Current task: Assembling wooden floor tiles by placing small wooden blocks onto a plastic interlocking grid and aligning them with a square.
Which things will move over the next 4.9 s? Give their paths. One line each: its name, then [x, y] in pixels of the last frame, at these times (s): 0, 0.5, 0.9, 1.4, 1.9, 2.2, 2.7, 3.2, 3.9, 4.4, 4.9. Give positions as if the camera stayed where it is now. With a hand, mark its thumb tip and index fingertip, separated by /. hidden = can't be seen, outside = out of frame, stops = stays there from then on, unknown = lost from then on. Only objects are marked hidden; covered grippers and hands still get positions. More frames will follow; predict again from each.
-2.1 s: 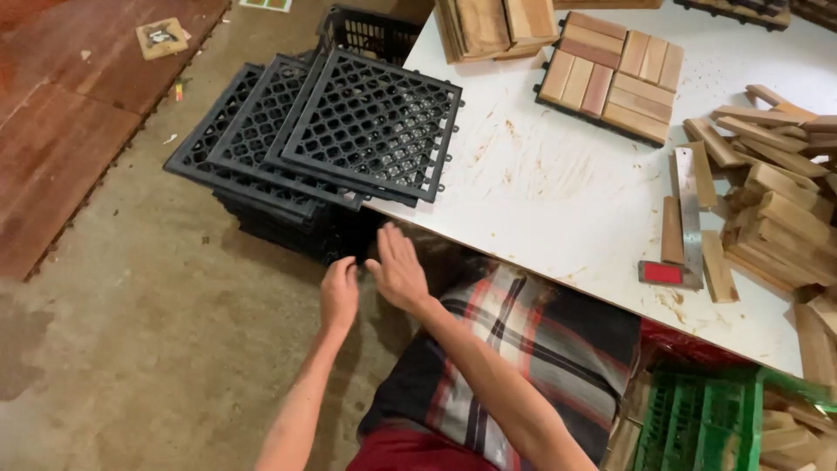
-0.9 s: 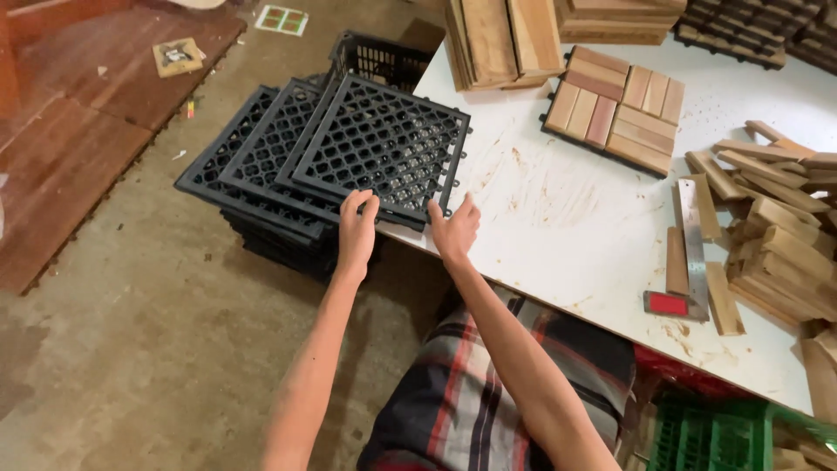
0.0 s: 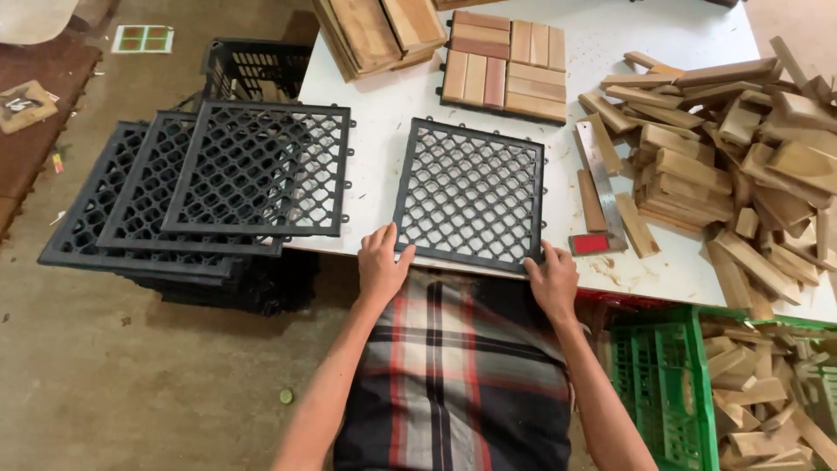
metal try square with red handle: [603, 194] [603, 194] [593, 198] [598, 220] [571, 222] [593, 214] [581, 204] stops
pinkish-brown wooden slat: [590, 200] [590, 200] [590, 200] [590, 200] [590, 200] [606, 197] [607, 187] [601, 178] [531, 201] [446, 239] [436, 228]
left hand: [415, 248]/[395, 227] [423, 231]/[399, 216] [409, 221]/[399, 216] [407, 220]/[400, 215] [404, 220]/[399, 214] [387, 219]/[386, 214] [394, 217]/[394, 210] [397, 221]/[397, 215] [421, 223]/[409, 204] [406, 230]/[414, 223] [400, 235]/[405, 222]
right hand: [531, 257]/[542, 242] [555, 245]/[570, 225] [561, 247]/[585, 248] [625, 264]/[627, 260] [578, 271]/[579, 265] [567, 254]/[567, 249] [580, 221]/[589, 211] [589, 207]/[595, 203] [541, 223]/[544, 211] [475, 250]/[483, 225] [461, 258]/[475, 234]

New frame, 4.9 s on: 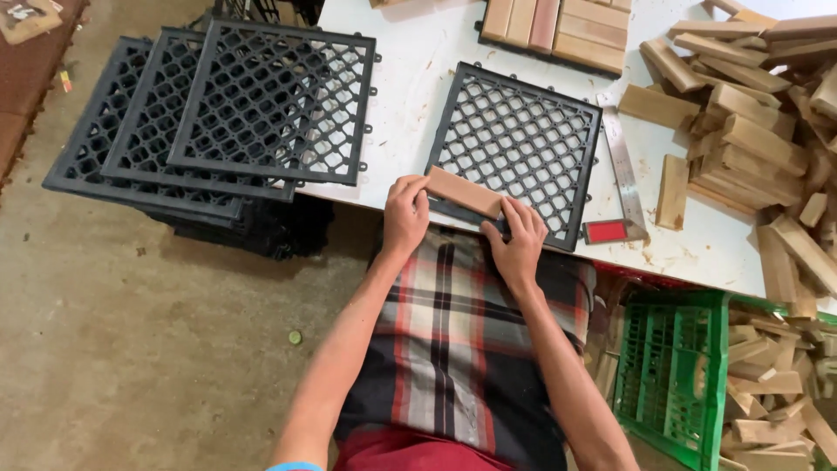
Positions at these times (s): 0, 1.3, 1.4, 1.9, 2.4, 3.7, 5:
pinkish-brown wooden slat: [464, 192] [470, 213] [467, 213] [470, 208] [460, 206] stops
pale wooden slat: [672, 191] [672, 191] [672, 191] [668, 196] [542, 211] [464, 182] [467, 180]
left hand: [423, 196]/[430, 182] [470, 230]/[462, 197] [471, 230]/[462, 197] [475, 228]/[464, 195] [507, 207]/[494, 174] [427, 179]/[429, 173] [433, 189]/[436, 168]
right hand: [486, 226]/[504, 202] [485, 233]/[501, 209] [506, 232]/[515, 213] [652, 218]/[674, 217] [556, 251]/[576, 214] [489, 197]/[508, 172] [471, 224]/[510, 177]

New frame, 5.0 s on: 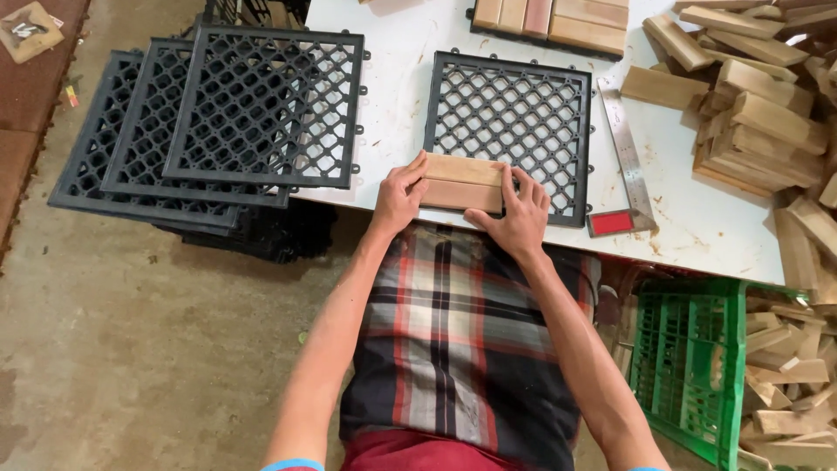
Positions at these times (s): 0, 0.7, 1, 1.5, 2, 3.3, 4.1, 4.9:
tan wooden slat: hidden hidden hidden [761, 174] [755, 164] [731, 221] [595, 207] [556, 197]
brown wooden slat: hidden hidden hidden [744, 187] [730, 188] [681, 201] stops
left hand: [427, 182]/[429, 159] [464, 212]/[441, 170] [484, 215]/[505, 173] [603, 204]/[583, 181] [716, 187]/[689, 152] [736, 203]/[717, 204] [560, 181]/[581, 197] [506, 177]/[508, 166]
right hand: [467, 215]/[505, 166] [469, 213]/[509, 165] [479, 211]/[514, 166] [781, 181]/[805, 203] [793, 190]/[777, 208] [789, 253]/[773, 256] [610, 233]/[637, 191] [589, 204]/[605, 186]

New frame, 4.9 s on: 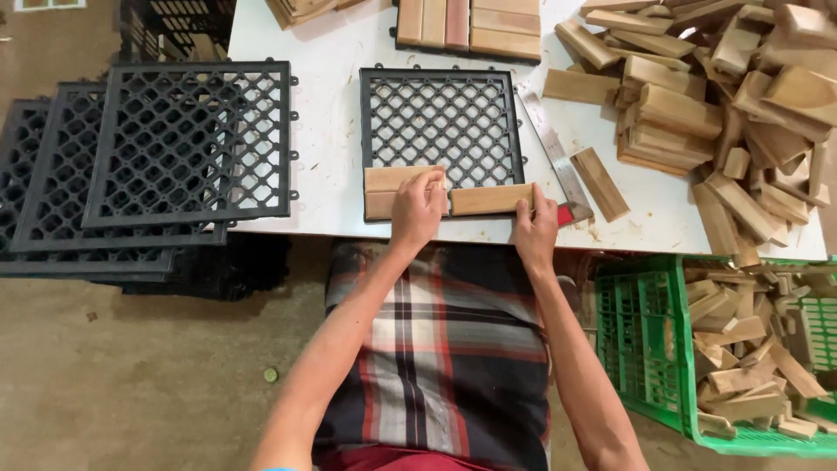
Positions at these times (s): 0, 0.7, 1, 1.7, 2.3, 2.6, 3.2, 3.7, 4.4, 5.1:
tan wooden slat: [492, 200] [482, 214] [482, 216] [472, 222] stops
tan wooden slat: hidden hidden hidden [654, 153] [633, 160] [636, 183] [554, 198] [487, 191] [460, 195] [464, 196]
left hand: [441, 186]/[442, 175] [449, 231]/[436, 176] [450, 231]/[438, 177] [602, 198]/[582, 167] [625, 158]/[607, 143] [623, 191]/[608, 171] [523, 177]/[532, 187] [456, 180]/[453, 173] [436, 191]/[437, 177] [436, 189]/[441, 180]
right hand: [524, 203]/[537, 184] [455, 229]/[472, 193] [462, 230]/[482, 195] [690, 159]/[702, 174] [678, 182]/[669, 178] [687, 190]/[696, 186] [610, 205]/[599, 195] [534, 195]/[534, 186] [457, 215]/[485, 183] [473, 214]/[487, 185]

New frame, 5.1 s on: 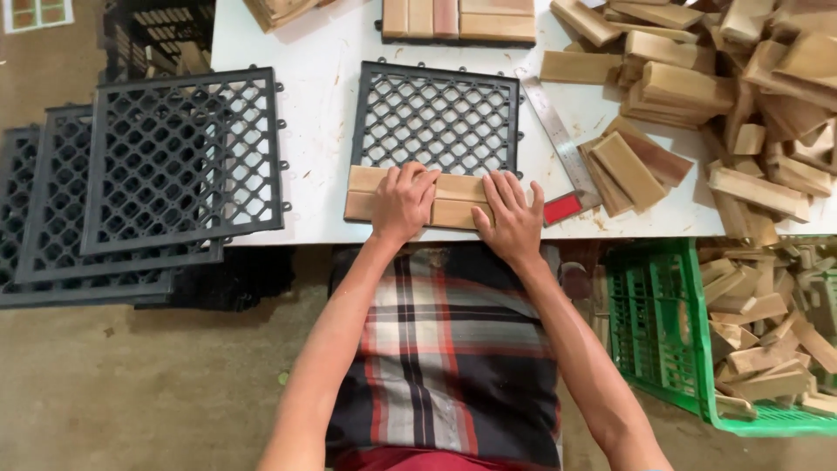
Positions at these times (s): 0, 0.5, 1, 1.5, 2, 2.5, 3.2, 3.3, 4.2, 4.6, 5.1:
tan wooden slat: [463, 188] [481, 189] stops
tan wooden slat: [629, 170] [624, 174] [580, 209] [515, 194] [479, 165] stops
dark reddish wooden slat: [653, 153] [653, 153] [653, 153] [653, 153] [653, 153] [653, 153] [646, 151] [636, 159] [582, 197] [554, 205] [496, 223]
left hand: [432, 186]/[437, 176] [496, 180]/[502, 168] [563, 186]/[558, 167] [477, 179]/[471, 168] [437, 168]/[449, 153] [430, 173]/[448, 165] [437, 187]/[447, 185] [440, 187]/[450, 184] [546, 170]/[552, 179] [504, 210]/[514, 213] [452, 223]/[461, 217]
right hand: [472, 208]/[484, 178] [628, 200]/[670, 186] [630, 206]/[622, 195] [570, 194]/[568, 185] [506, 184]/[521, 161] [513, 183]/[521, 172] [641, 179]/[693, 163] [645, 182]/[686, 166] [597, 215]/[641, 174] [491, 256]/[498, 207] [461, 282]/[476, 222]

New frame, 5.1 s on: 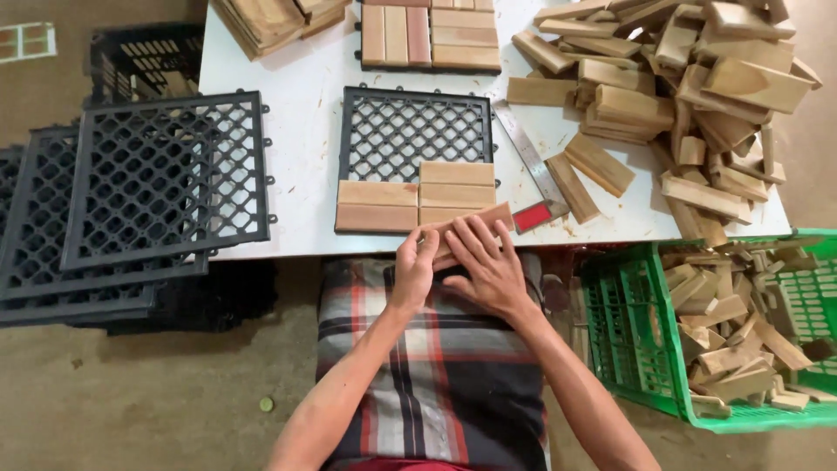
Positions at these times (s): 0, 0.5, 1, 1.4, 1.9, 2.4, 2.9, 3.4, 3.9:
dark reddish wooden slat: [473, 224] [448, 223] [390, 163] [369, 168] [368, 173] [376, 175] [386, 172] stops
left hand: [432, 225]/[441, 220] [408, 219]/[417, 220] [361, 158]/[354, 143] [334, 173]/[346, 152] [331, 188]/[335, 160] [358, 179]/[357, 161] [367, 185]/[357, 157] [466, 185]/[461, 161] [568, 167]/[571, 154]
right hand: [442, 279]/[455, 222] [466, 233]/[487, 194] [397, 181]/[410, 151] [378, 188]/[395, 156] [341, 211]/[358, 170] [374, 212]/[379, 178] [442, 194]/[458, 163] [593, 170]/[619, 153] [591, 180]/[604, 173]

